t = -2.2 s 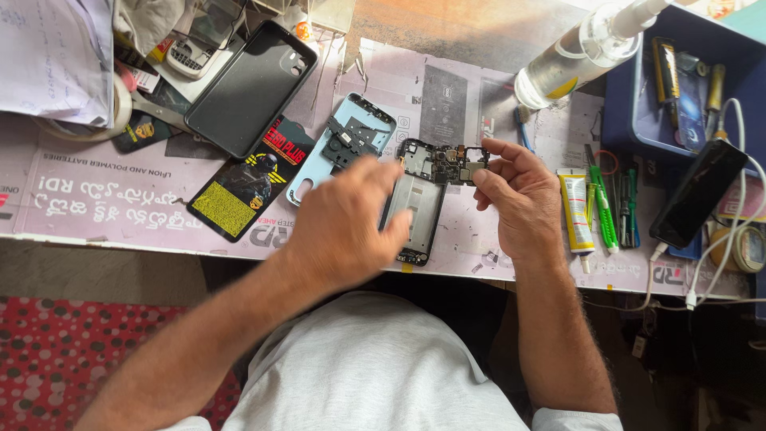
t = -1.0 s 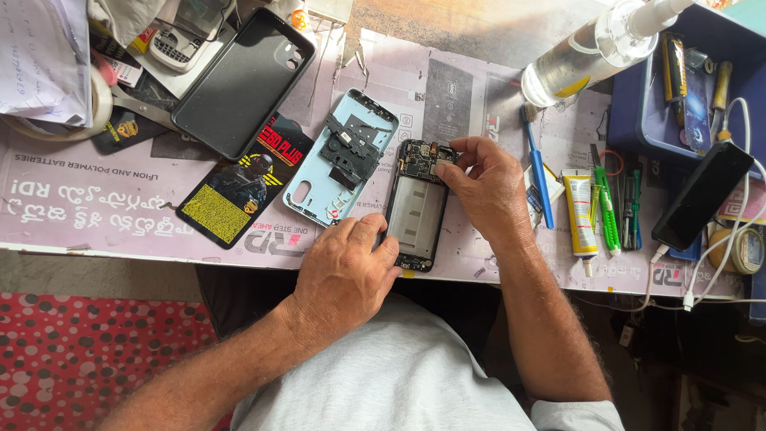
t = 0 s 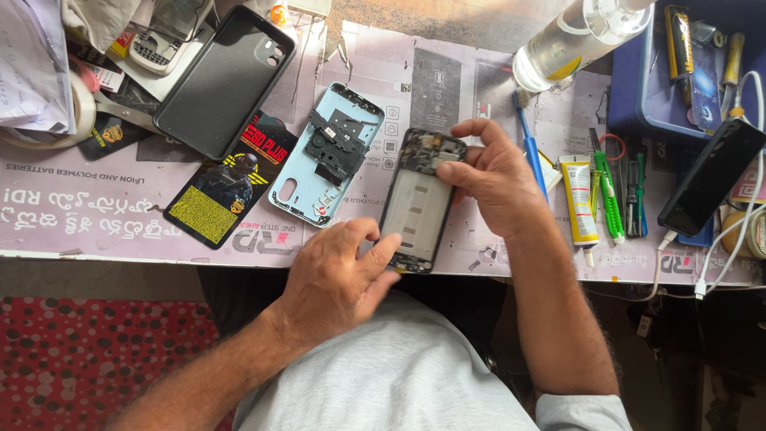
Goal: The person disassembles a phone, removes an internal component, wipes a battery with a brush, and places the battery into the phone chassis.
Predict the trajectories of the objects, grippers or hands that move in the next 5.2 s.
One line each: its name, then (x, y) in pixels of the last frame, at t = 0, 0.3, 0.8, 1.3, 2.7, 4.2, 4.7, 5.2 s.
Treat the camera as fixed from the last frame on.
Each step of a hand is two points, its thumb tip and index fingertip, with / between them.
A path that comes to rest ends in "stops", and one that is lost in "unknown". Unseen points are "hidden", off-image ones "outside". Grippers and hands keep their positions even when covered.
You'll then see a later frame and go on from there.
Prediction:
black phone chassis with silver interior: (420, 202) (446, 222) (421, 247) (422, 248) (418, 259) stops
phone motherboard: (433, 153) (453, 163) (427, 199) (431, 201) (430, 213) (437, 218) (439, 222) (434, 213)
left hand: (397, 279)/(397, 239) (423, 296)/(416, 197) (422, 211)/(422, 208) (430, 213)/(424, 210) (423, 224)/(420, 222) (425, 230)/(422, 228) (426, 233)/(422, 232) (421, 224)/(425, 220)
right hand: (442, 165)/(452, 133) (475, 176)/(475, 138) (443, 216)/(443, 174) (451, 213)/(442, 186) (443, 221)/(439, 202) (437, 211)/(433, 203) (434, 211)/(433, 207) (448, 214)/(438, 196)

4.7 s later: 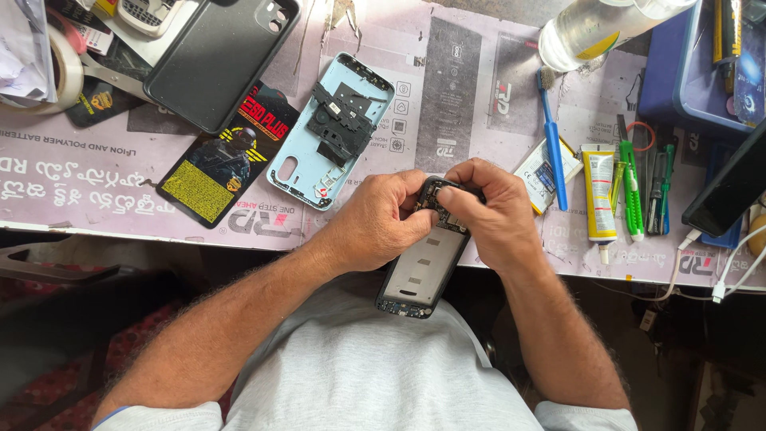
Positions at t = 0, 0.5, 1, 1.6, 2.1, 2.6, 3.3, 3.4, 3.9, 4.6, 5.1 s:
black phone chassis with silver interior: (430, 248) (428, 242) (449, 209) (444, 190) (424, 180) (420, 187) (420, 187) (420, 187) (420, 187) (429, 195) (447, 193)
phone motherboard: (449, 205) (443, 195) (474, 164) (456, 150) (439, 138) (440, 142) (440, 142) (440, 142) (440, 142) (448, 151) (471, 148)
left hand: (434, 217)/(430, 216) (430, 208)/(434, 203) (441, 218)/(418, 151) (445, 259)/(430, 206) (441, 252)/(414, 195) (338, 179)/(294, 146) (320, 171)/(280, 138) (322, 167)/(284, 137) (397, 273)/(397, 233) (404, 268)/(401, 246) (421, 264)/(421, 211)
right hand: (444, 193)/(443, 189) (459, 198)/(449, 177) (495, 169)/(485, 149) (471, 155)/(478, 130) (487, 138)/(501, 114) (445, 175)/(452, 155) (475, 163)/(488, 155) (478, 176)/(493, 158) (463, 185)/(459, 161) (469, 165)/(479, 145) (494, 161)/(499, 133)

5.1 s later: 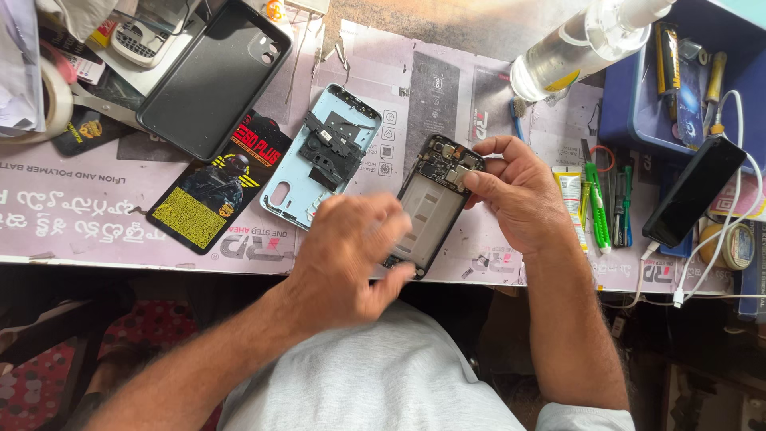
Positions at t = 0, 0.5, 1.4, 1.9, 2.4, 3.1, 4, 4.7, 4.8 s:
black phone chassis with silver interior: (430, 206) (418, 230) (426, 243) (424, 242) (430, 244) stops
phone motherboard: (450, 164) (435, 178) (440, 194) (439, 194) (443, 199) stops
left hand: (409, 274)/(407, 224) (432, 199)/(431, 178) (411, 180)/(425, 182) (427, 193)/(424, 184) (433, 200)/(428, 191) (428, 199)/(424, 188) (412, 200)/(416, 196) (409, 197)/(422, 199) (407, 202)/(416, 201)
right hand: (472, 175)/(475, 150) (462, 189)/(454, 161) (457, 204)/(453, 173) (456, 223)/(452, 177) (458, 215)/(450, 183) (455, 213)/(443, 183) (455, 216)/(448, 184) stops

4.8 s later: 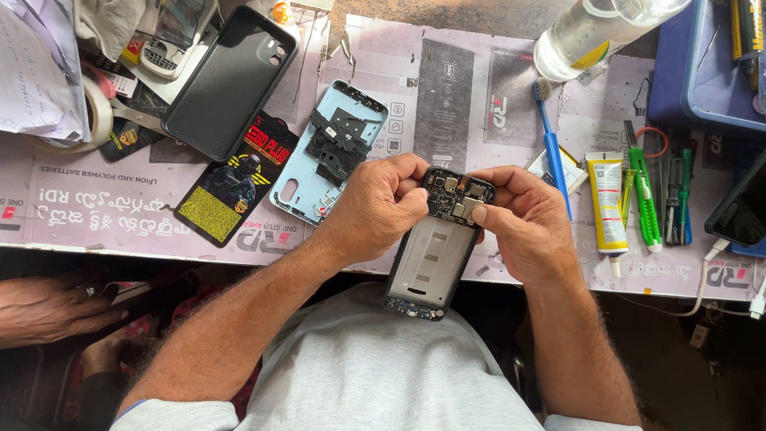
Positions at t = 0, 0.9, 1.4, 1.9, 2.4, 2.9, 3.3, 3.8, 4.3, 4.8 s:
black phone chassis with silver interior: (438, 244) (437, 246) (438, 245) (446, 238) (444, 225) (444, 190) (443, 190) (449, 198) (435, 203) (435, 203)
phone motherboard: (457, 196) (454, 201) (455, 196) (462, 186) (459, 175) (457, 145) (454, 145) (460, 154) stops
left hand: (421, 197)/(432, 197) (424, 178)/(429, 197) (432, 201)/(436, 192) (438, 199)/(440, 189) (436, 194)/(426, 153) (422, 272)/(418, 242) (424, 267)/(415, 249) (427, 278)/(413, 259) (279, 189)/(263, 218) (279, 187)/(262, 208)
right hand: (477, 212)/(472, 178) (472, 216)/(469, 185) (478, 210)/(470, 180) (464, 182)/(463, 174) (485, 183)/(478, 159) (469, 151)/(473, 135) (465, 153)/(481, 133) (512, 169)/(522, 165) (422, 171)/(431, 154) (355, 179)/(353, 130)

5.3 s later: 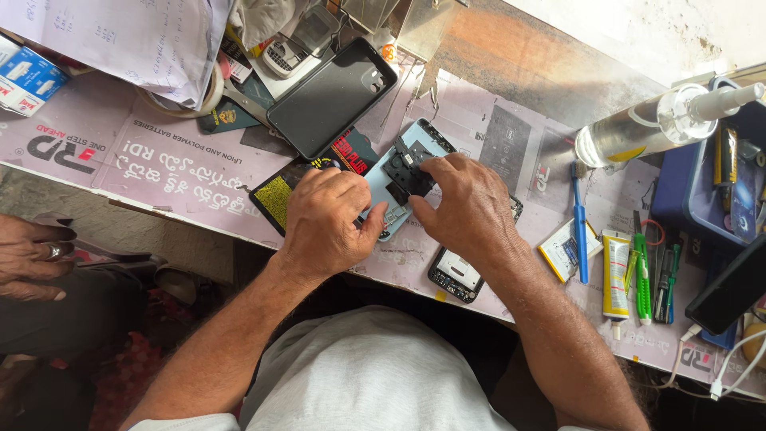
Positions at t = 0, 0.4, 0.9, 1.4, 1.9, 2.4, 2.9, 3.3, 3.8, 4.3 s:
black plastic motherboard cover: (410, 171) (428, 199) (418, 206) (422, 193) (437, 191) (471, 201) (467, 216) (473, 205) (480, 180) (474, 196)
blue toothbrush: (579, 221) (579, 221) (579, 221) (579, 227) (628, 238) (528, 269) (489, 226) (488, 232) (517, 211) (475, 247)
left hand: (386, 205)/(366, 209) (377, 205)/(360, 203) (399, 154)/(443, 180) (411, 146)/(450, 174) (433, 130)/(467, 167) (474, 136)/(504, 186) (473, 134)/(499, 210) (463, 127)/(504, 200) (456, 109)/(514, 156) (444, 137)/(505, 173)
right hand: (415, 204)/(424, 167) (437, 219)/(437, 184) (431, 238)/(448, 201) (585, 257)/(600, 243) (597, 270)/(607, 247) (518, 291)/(503, 289) (496, 257)/(503, 219) (498, 259)/(504, 226) (513, 236)/(531, 205) (476, 274)/(489, 244)

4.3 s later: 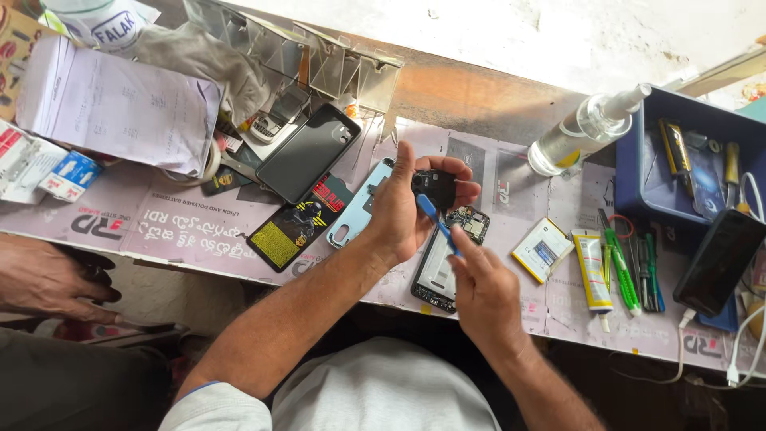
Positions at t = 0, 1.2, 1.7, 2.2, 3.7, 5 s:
black plastic motherboard cover: (433, 189) (430, 186) (426, 190) (432, 195) (408, 190) (413, 194)
blue toothbrush: (448, 236) (457, 205) (454, 210) (451, 220) (463, 217) (560, 233)
left hand: (393, 142)/(456, 165) (393, 135)/(464, 155) (388, 138)/(463, 160) (383, 133)/(468, 162) (381, 137)/(442, 154) (409, 177)/(434, 162)
right hand: (452, 260)/(455, 229) (460, 230)/(467, 200) (457, 232)/(460, 200) (453, 242)/(456, 210) (465, 244)/(473, 203) (550, 249)/(570, 239)

